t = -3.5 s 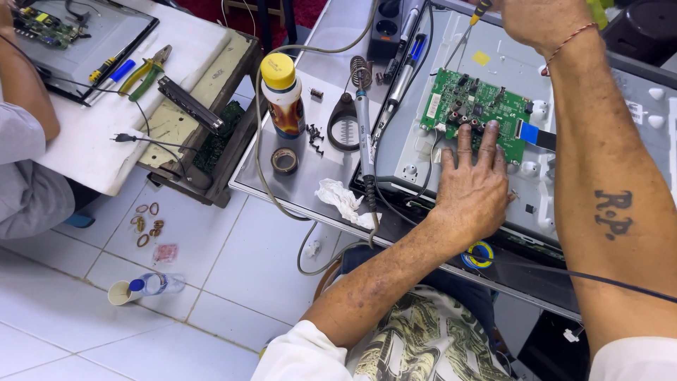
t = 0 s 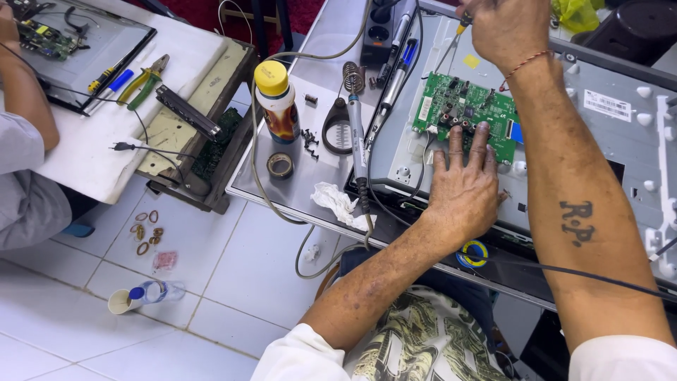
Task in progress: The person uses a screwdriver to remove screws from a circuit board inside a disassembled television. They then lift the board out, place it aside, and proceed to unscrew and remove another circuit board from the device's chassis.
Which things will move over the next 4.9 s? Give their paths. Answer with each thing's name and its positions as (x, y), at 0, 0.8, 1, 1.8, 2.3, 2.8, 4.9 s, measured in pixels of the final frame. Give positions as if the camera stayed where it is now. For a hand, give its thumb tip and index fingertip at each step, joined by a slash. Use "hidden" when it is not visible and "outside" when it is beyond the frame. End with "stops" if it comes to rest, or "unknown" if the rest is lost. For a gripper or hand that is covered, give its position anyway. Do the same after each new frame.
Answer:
yellow and black screwdriver: hidden hidden (481, 26) outside (596, 325) (580, 322) hidden
left hand: (504, 194)/(489, 145) (503, 197)/(487, 151) (504, 196)/(490, 146) (541, 133)/(525, 122) (459, 91)/(453, 74) (429, 65)/(440, 61) unknown

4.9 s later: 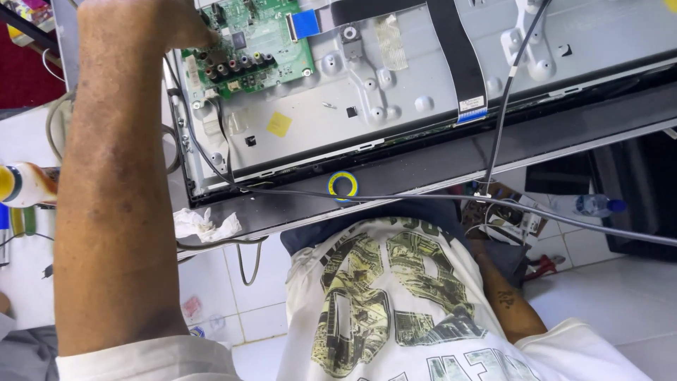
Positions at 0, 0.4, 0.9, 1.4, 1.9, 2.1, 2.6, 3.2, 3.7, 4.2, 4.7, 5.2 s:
yellow and black screwdriver: hidden hidden hidden (547, 240) outside outside outside outside outside outside (607, 10) (593, 25)
right hand: (462, 241)/(464, 240) (458, 239)/(461, 240) (454, 225)/(457, 229) (563, 218)/(565, 221) outside outside outside outside outside outside outside outside

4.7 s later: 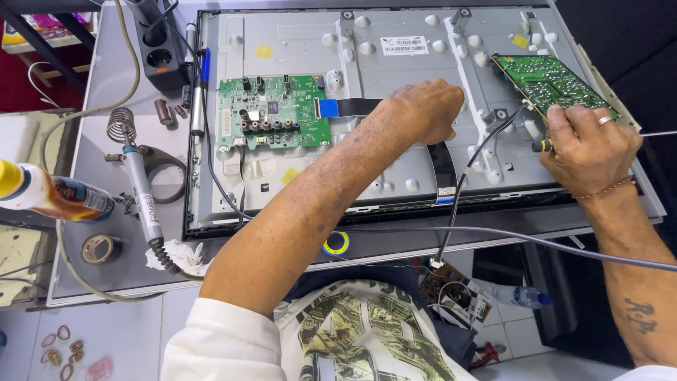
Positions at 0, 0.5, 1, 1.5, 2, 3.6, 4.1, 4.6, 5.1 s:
yellow and black screwdriver: (545, 146) (536, 153) (552, 156) outside outside hidden hidden hidden (571, 145)
left hand: (452, 137)/(439, 129) (435, 129)/(423, 122) (372, 100)/(341, 97) (376, 126)/(354, 121) (370, 127)/(348, 119) (311, 67)/(337, 69) (355, 78)/(322, 63) (371, 110)/(345, 98) (366, 118)/(341, 101)
right hand: (572, 128)/(554, 113) (550, 126)/(537, 120) (547, 140)/(544, 117) outside outside unknown

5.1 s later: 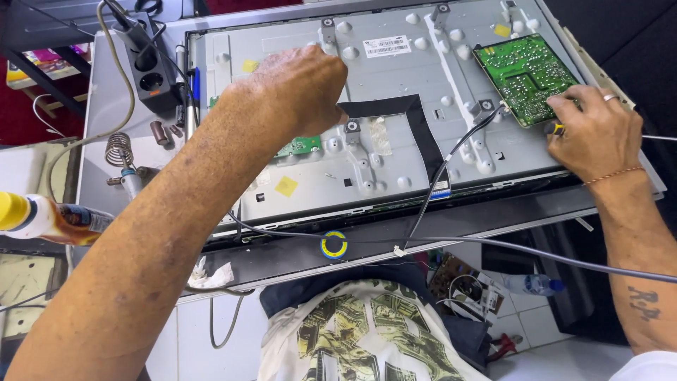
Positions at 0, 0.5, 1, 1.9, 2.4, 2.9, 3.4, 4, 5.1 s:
yellow and black screwdriver: (556, 129) (580, 87) outside outside (659, 45) (650, 80) (619, 79) (573, 78) (554, 99)
yellow and green power circuit board with cable: (529, 78) (541, 49) (588, 19) (573, 59) (573, 36) (564, 40) (555, 44) (550, 47) (543, 57)
left hand: (344, 122)/(319, 108) (351, 129)/(324, 126) (378, 136)/(354, 129) (505, 58)/(496, 51) (495, 19)/(492, 8) (505, 24)/(500, 13) (504, 26)/(500, 17) (506, 28)/(503, 22) (464, 78)/(467, 71)
right hand: (568, 118)/(553, 98) (601, 68)/(588, 58) (654, 12)/outside (638, 28)/(644, 38) outside (631, 4)/(641, 9) unknown

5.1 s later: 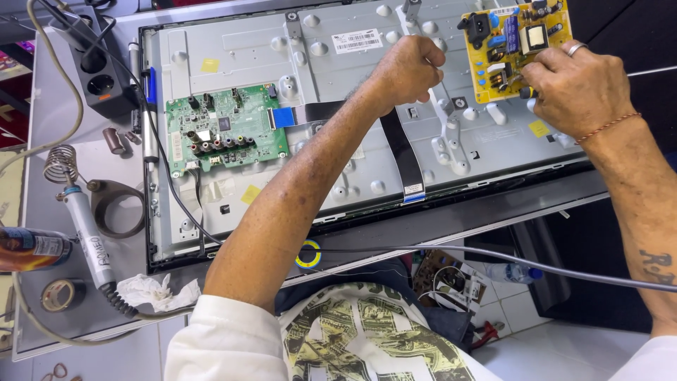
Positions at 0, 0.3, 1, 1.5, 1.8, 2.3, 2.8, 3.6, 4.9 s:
yellow and black screwdriver: (530, 92) (532, 91) (594, 86) (644, 52) (618, 48) (599, 26) (559, 47) (539, 55) (542, 51)
yellow and green power circuit board with cable: (518, 49) (520, 46) (546, 36) (551, 40) (545, 49) (536, 48) (510, 65) (498, 71) (499, 69)
left hand: (438, 73)/(442, 65) (437, 66)/(439, 61) (520, 26)/(524, 19) (526, 35)/(524, 30) (524, 52)/(520, 44) (489, 75)/(482, 66) (465, 83)/(464, 85) (463, 97)/(462, 92) (418, 79)/(414, 75)
right hand: (546, 82)/(536, 74) (549, 82)/(539, 72) (596, 17)/(597, 26) (595, 35)/(605, 23) (568, 43)/(579, 50) (570, 28)/(574, 37) (542, 54)/(551, 75) (524, 61)/(534, 69) (523, 57)/(534, 67)

